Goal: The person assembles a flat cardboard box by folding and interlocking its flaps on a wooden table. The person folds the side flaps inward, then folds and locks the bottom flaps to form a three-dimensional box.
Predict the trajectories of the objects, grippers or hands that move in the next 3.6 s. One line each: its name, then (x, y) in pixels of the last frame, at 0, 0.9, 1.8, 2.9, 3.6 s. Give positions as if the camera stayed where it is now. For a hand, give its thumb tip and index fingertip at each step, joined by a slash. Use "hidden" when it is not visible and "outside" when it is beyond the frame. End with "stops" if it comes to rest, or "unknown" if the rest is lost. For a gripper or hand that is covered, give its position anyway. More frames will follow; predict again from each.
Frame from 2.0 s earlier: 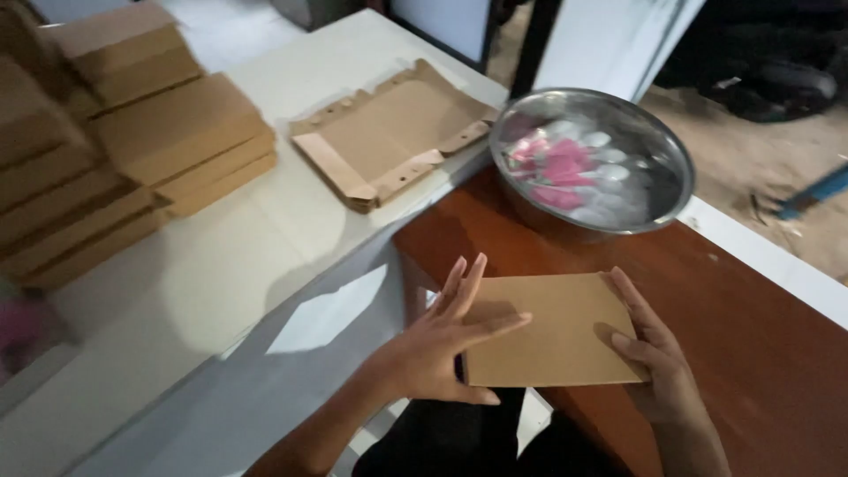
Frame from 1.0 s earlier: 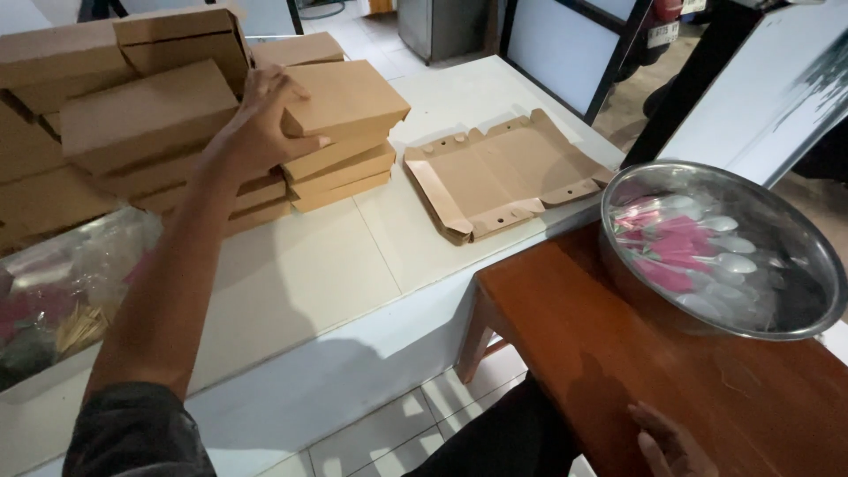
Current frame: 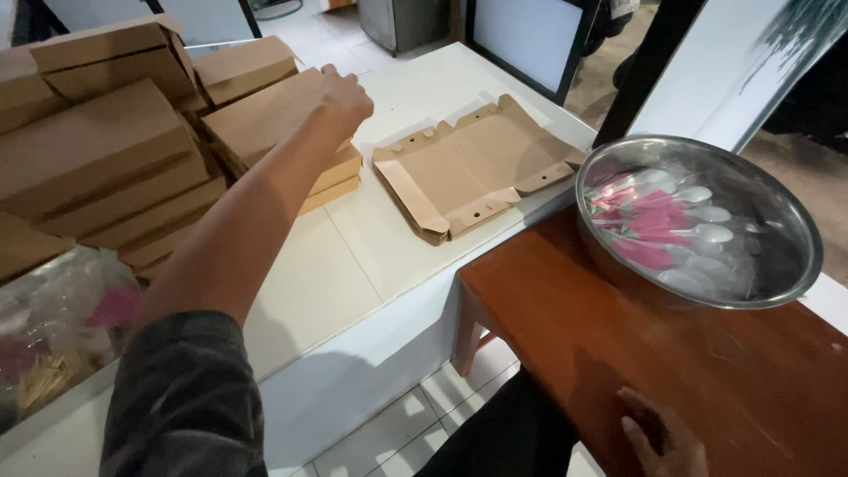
left hand: (338, 130)/(352, 119) (290, 233)/(272, 212) (297, 230)/(244, 199) (293, 229)/(243, 196) (366, 265)/(373, 262)
right hand: (626, 421)/(623, 392) (492, 242)/(478, 225) (324, 154)/(336, 124) (332, 159)/(341, 127) (674, 226)/(678, 205)

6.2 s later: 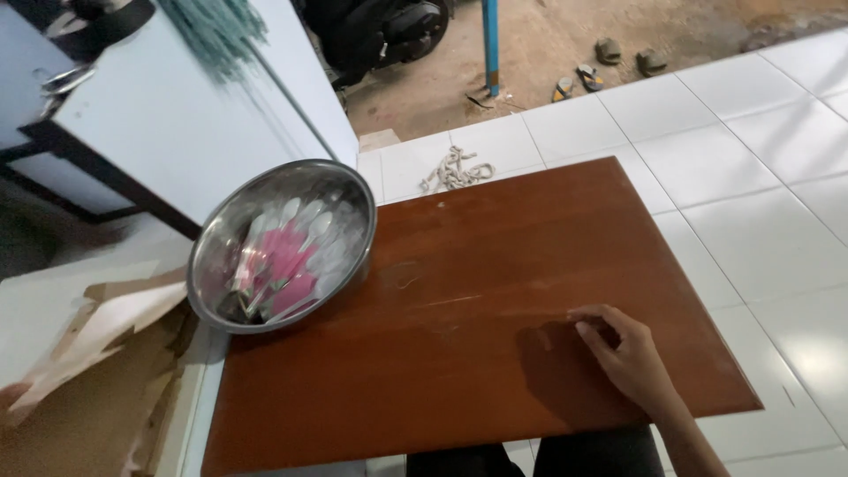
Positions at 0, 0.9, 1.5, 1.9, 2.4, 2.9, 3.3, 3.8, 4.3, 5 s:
flat die-cut cardboard box blank: (93, 338) (94, 359) outside outside (460, 284) (504, 316) (506, 320) (506, 318) (506, 306) (509, 285)
left hand: (47, 405)/(69, 376) (75, 452)/outside (108, 399)/(95, 390) (123, 397)/(110, 388) (140, 411)/(146, 400) (491, 423)/(487, 364) (471, 266)/(467, 232) (468, 249)/(458, 222) (485, 305)/(477, 260) (526, 425)/(563, 347)
right hand: (580, 325)/(569, 320) (129, 414)/(91, 396) (25, 259)/(57, 266) (34, 134)/(50, 144) (565, 330)/(540, 297) (640, 333)/(571, 328) (479, 261)/(480, 225) (498, 235)/(503, 196) (511, 224)/(518, 196) (525, 213)/(523, 185)

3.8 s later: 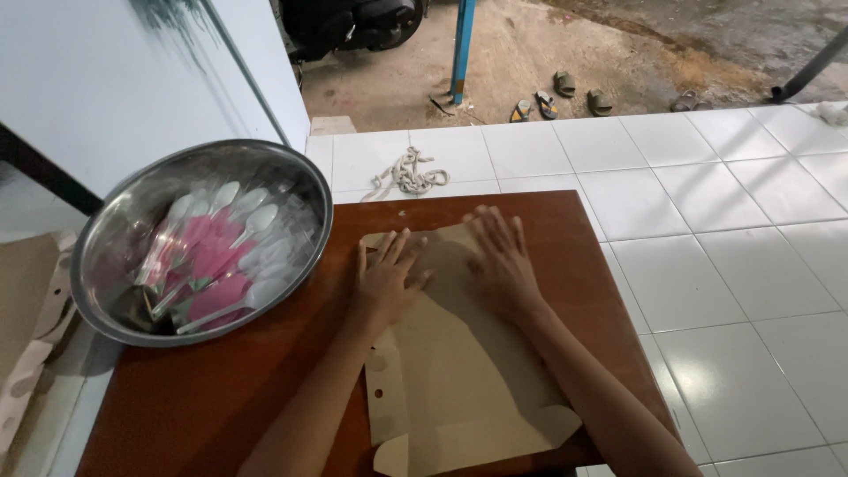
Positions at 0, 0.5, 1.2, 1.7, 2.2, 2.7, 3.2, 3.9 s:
flat die-cut cardboard box blank: (461, 344) (465, 333) (472, 315) (458, 314) (461, 317) (458, 316) (459, 318) (463, 336)
left hand: (432, 268)/(423, 237) (445, 332)/(440, 281) (478, 471)/(519, 384) (451, 404)/(439, 398) (443, 386)/(446, 344) (436, 385)/(440, 341) (475, 403)/(478, 355) (424, 462)/(408, 385)
right hand: (463, 256)/(473, 217) (477, 247)/(487, 219) (492, 237)/(493, 208) (503, 324)/(494, 275) (433, 460)/(448, 388) (522, 431)/(522, 378) (486, 436)/(488, 381) (517, 468)/(522, 416)

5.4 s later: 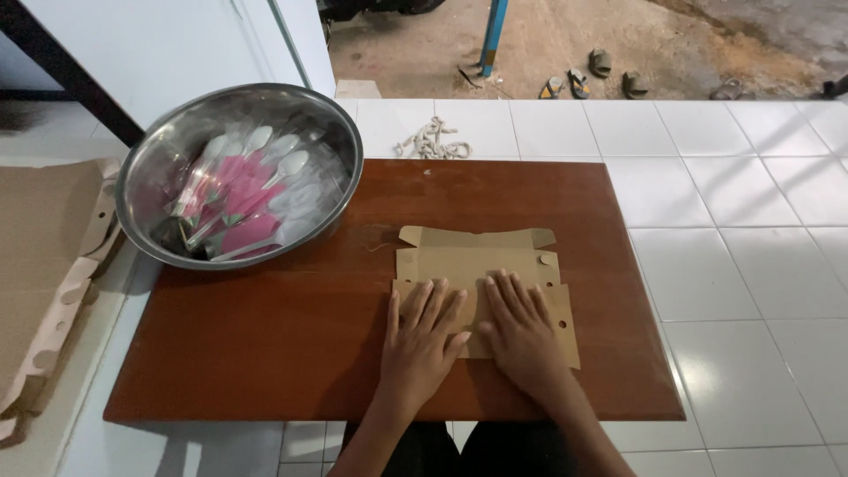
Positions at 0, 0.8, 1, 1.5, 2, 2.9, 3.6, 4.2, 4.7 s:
flat die-cut cardboard box blank: (480, 294) (479, 294) (478, 293) (464, 291) (461, 287) (469, 286) (465, 287) (457, 278) (467, 299)
left hand: (468, 334)/(463, 291) (435, 327)/(427, 286) (435, 328)/(427, 286) (424, 325)/(410, 285) (496, 323)/(462, 279) (418, 312)/(414, 272) (397, 315)/(391, 275) (416, 239)/(424, 218) (412, 220)/(422, 206)
right hand: (488, 324)/(489, 281) (525, 326)/(537, 280) (502, 321)/(515, 278) (429, 323)/(423, 277) (533, 325)/(530, 281) (430, 323)/(425, 279) (535, 329)/(540, 278) (521, 304)/(520, 277) (529, 389)/(526, 343)

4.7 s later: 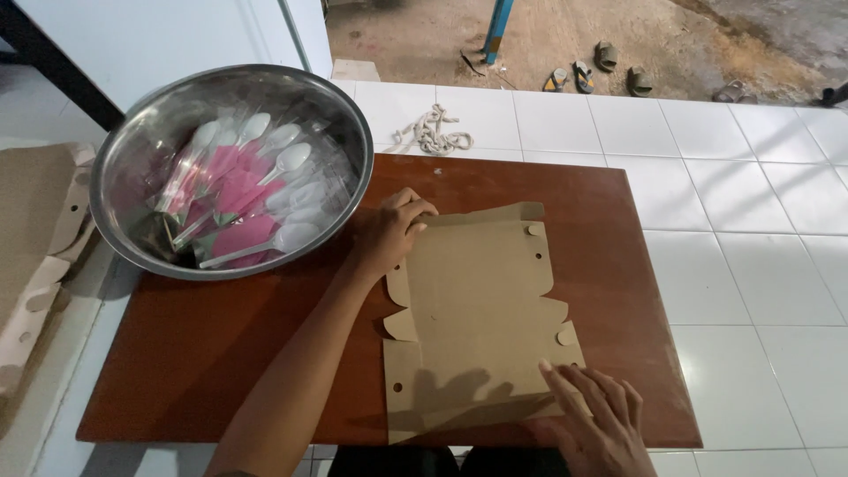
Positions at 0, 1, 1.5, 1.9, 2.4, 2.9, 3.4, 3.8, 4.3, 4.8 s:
flat die-cut cardboard box blank: (480, 318) (491, 321) (491, 322) (491, 323) (492, 323) (489, 323) (498, 320) (503, 283) (492, 266) (484, 259)
left hand: (420, 227)/(433, 213) (425, 232)/(427, 229) (433, 239)/(431, 231) (451, 249)/(441, 227) (505, 255)/(488, 209) (427, 242)/(418, 216) (435, 222)/(425, 212) (445, 209)/(447, 203) (442, 251)/(447, 244) (470, 254)/(456, 207)
right hand: (544, 419)/(545, 372) (418, 259)/(428, 210) (462, 244)/(472, 206) (497, 237)/(507, 205) (502, 236)/(510, 203) (498, 234)/(508, 203) (510, 217)/(512, 197) (571, 203)/(568, 205) (554, 245)/(552, 244) (548, 265)/(537, 263)

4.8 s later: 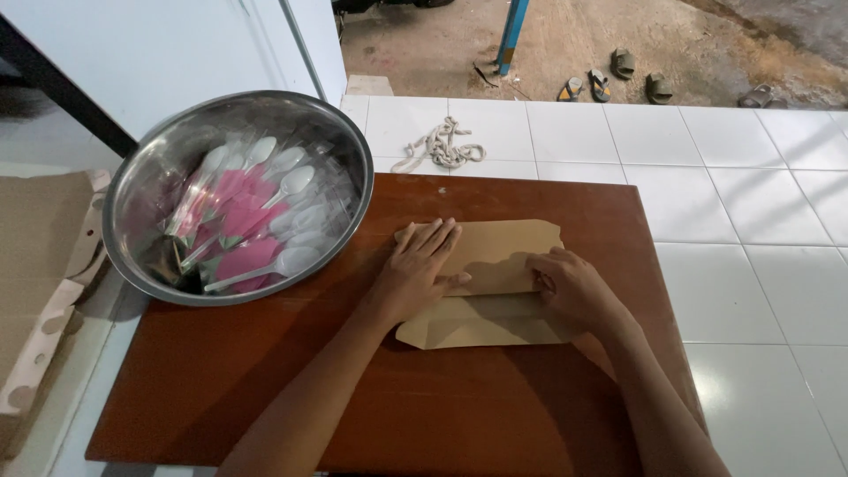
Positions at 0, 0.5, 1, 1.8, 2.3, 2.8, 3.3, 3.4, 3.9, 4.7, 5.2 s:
flat die-cut cardboard box blank: (488, 284) (486, 287) (484, 290) (485, 285) (481, 286) (482, 289) (482, 289) (480, 288) (480, 292) (477, 285) (488, 310)
left hand: (472, 280)/(459, 231) (461, 283)/(461, 232) (466, 286)/(458, 235) (525, 260)/(525, 225) (436, 242)/(434, 211) (433, 250)/(433, 216) (429, 248)/(430, 215) (430, 248)/(430, 215) (450, 274)/(437, 225) (429, 236)/(432, 224) (431, 239)/(431, 208)
right hand: (554, 291)/(542, 288) (458, 272)/(465, 232) (487, 257)/(501, 219) (526, 257)/(533, 221) (526, 259)/(532, 222) (481, 266)/(490, 226) (461, 274)/(466, 230) (486, 274)/(498, 231) (530, 272)/(540, 239) (469, 349)/(461, 296) (462, 389)/(463, 330)

